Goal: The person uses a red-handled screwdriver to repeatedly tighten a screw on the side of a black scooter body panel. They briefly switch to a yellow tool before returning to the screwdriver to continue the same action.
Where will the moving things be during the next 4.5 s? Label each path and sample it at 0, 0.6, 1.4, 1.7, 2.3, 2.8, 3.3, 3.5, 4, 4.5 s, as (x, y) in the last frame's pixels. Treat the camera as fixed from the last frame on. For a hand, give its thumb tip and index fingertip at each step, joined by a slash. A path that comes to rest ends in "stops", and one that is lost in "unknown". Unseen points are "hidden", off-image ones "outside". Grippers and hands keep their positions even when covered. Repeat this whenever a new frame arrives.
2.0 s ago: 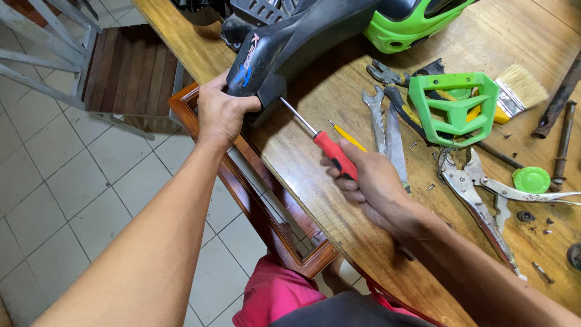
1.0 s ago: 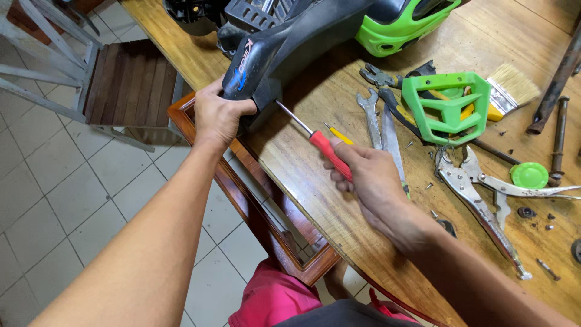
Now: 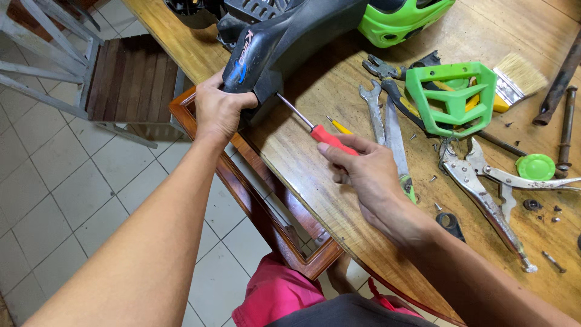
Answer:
red-handled screwdriver: (319, 134) (315, 135) (321, 139) (326, 143) (333, 145) (336, 145) (324, 145) (322, 141) (316, 127) (315, 120)
black and green scooter body: (311, 24) (311, 24) (310, 22) (310, 22) (315, 25) (315, 24) (313, 27) (297, 29) (294, 9) outside
left hand: (254, 98)/(249, 80) (254, 98)/(251, 78) (253, 96)/(250, 76) (254, 97)/(250, 80) (276, 111)/(231, 55) (256, 109)/(240, 82) (262, 95)/(249, 78) (252, 86)/(242, 77) (244, 68)/(242, 82) (236, 64)/(236, 75)
right hand: (323, 144)/(322, 145) (336, 136)/(319, 155) (329, 152)/(325, 153) (335, 153)/(328, 156) (334, 157)/(348, 153) (341, 153)/(346, 162) (326, 151)/(322, 153) (324, 148)/(320, 148) (317, 133)/(313, 136) (317, 126)/(312, 132)

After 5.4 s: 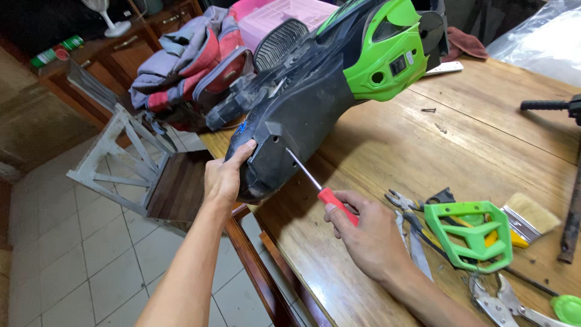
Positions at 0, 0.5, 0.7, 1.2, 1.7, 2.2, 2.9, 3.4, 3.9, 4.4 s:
red-handled screwdriver: (326, 195) (309, 169) (307, 165) (308, 156) (312, 167) (323, 194) (334, 240) (335, 246) stops
black and green scooter body: (316, 91) (305, 79) (305, 76) (310, 74) (316, 87) (331, 102) (349, 119) (348, 126) (342, 129) (342, 134)
left hand: (250, 144)/(250, 162) (237, 120)/(240, 143) (237, 116)/(239, 139) (244, 115)/(246, 138) (249, 138)/(245, 163) (267, 162)/(258, 176) (283, 197)/(273, 185) (287, 207)/(275, 196) (281, 212)/(274, 180) (283, 208)/(279, 178)
right hand: (329, 208)/(330, 199) (315, 190)/(318, 163) (314, 182)/(310, 159) (313, 167)/(310, 150) (320, 174)/(316, 166) (338, 199)/(325, 195) (344, 251)/(332, 239) (344, 255)/(331, 249) (340, 255)/(325, 253) (342, 253)/(325, 249)

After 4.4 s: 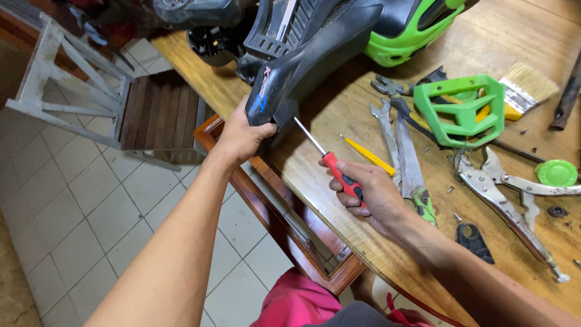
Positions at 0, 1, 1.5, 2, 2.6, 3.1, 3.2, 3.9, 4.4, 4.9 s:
red-handled screwdriver: (330, 160) (323, 159) (323, 160) (327, 156) (323, 156) (327, 153) (329, 148) (334, 144) (333, 141) (332, 146)
black and green scooter body: (334, 32) (320, 44) (317, 45) (321, 46) (313, 52) (309, 59) (303, 60) (297, 64) (291, 68) (292, 70)
left hand: (274, 128)/(266, 96) (272, 123)/(263, 86) (271, 122)/(264, 92) (272, 125)/(266, 90) (273, 126)/(262, 85) (273, 125)/(263, 85) (272, 124)/(261, 85) (277, 124)/(264, 87) (274, 122)/(266, 96) (275, 123)/(265, 96)
right hand: (340, 163)/(322, 163) (324, 171)/(327, 156) (332, 172)/(322, 179) (342, 160)/(325, 170) (335, 153)/(322, 161) (331, 162)/(329, 141) (339, 163)/(336, 144) (341, 149)/(325, 137) (340, 155)/(332, 129) (339, 143)/(326, 149)

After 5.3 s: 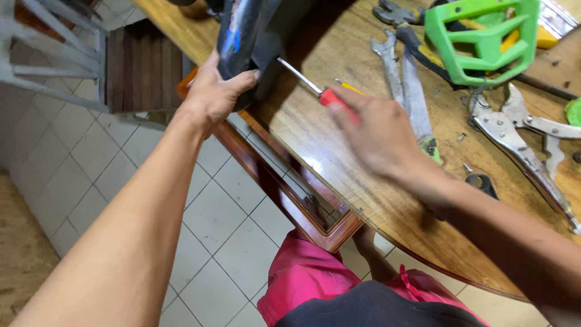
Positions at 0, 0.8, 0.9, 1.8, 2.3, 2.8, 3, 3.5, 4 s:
red-handled screwdriver: (328, 97) (337, 94) (335, 95) (342, 84) (350, 89) (349, 97) (348, 94) stops
black and green scooter body: (265, 20) (269, 19) (271, 18) (267, 22) (273, 37) (278, 25) (274, 29) (278, 24) (277, 25)
left hand: (259, 77)/(242, 43) (264, 78)/(247, 46) (263, 77)/(247, 45) (264, 76)/(249, 47) (268, 85)/(246, 26) (268, 88)/(252, 42) stops
right hand: (333, 106)/(329, 91) (365, 93)/(339, 88) (366, 88)/(340, 98) (370, 85)/(346, 81) (371, 85)/(358, 98) (352, 117)/(345, 80) (373, 84)/(345, 81) (351, 115)/(350, 85) (366, 88)/(348, 95)

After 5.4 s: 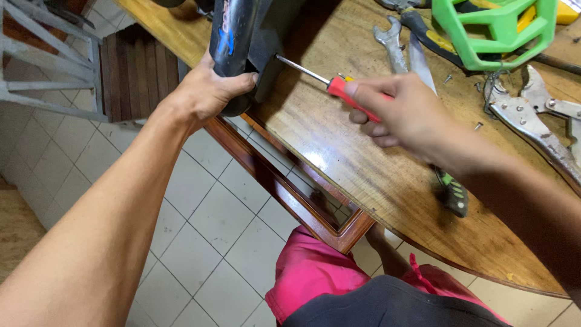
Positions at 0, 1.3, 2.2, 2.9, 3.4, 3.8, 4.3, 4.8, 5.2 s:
red-handled screwdriver: (337, 86) (333, 89) (337, 77) (338, 79) (336, 84) (339, 74) (334, 85) stops
black and green scooter body: (258, 20) (253, 29) (254, 23) (256, 25) (253, 28) (249, 29) stops
right hand: (352, 85)/(350, 101) (348, 71)/(324, 93) (351, 90)/(350, 72) (348, 90)/(347, 81) (347, 60)/(323, 91) (399, 48)/(360, 65) (342, 106)/(341, 77) (339, 92)/(345, 75) (344, 102)/(348, 89)

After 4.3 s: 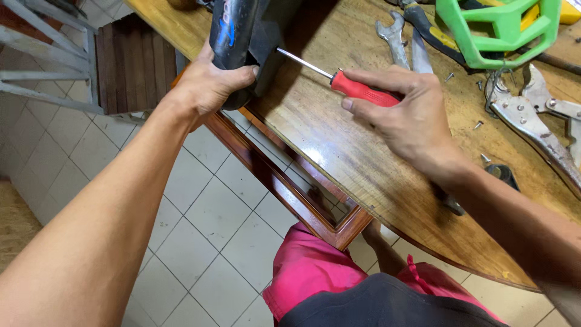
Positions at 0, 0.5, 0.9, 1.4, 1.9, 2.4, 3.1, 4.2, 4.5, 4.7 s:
red-handled screwdriver: (339, 81) (341, 77) (339, 80) (341, 76) (340, 74) (338, 77) (343, 82) (323, 79) stops
left hand: (257, 75)/(236, 27) (256, 76)/(239, 34) (257, 73)/(236, 27) (256, 73)/(236, 29) (256, 73)/(234, 29) (267, 112)/(247, 115) (338, 70)/(340, 92) (330, 74)/(337, 77) stops
right hand: (346, 102)/(345, 73) (343, 88)/(349, 71) (347, 98)/(351, 86) (344, 87)/(351, 75) (359, 68)/(348, 94) (353, 79)/(345, 92) (388, 77)/(373, 109) (382, 90)/(366, 109) (380, 89)/(364, 108) (367, 101)/(370, 100)

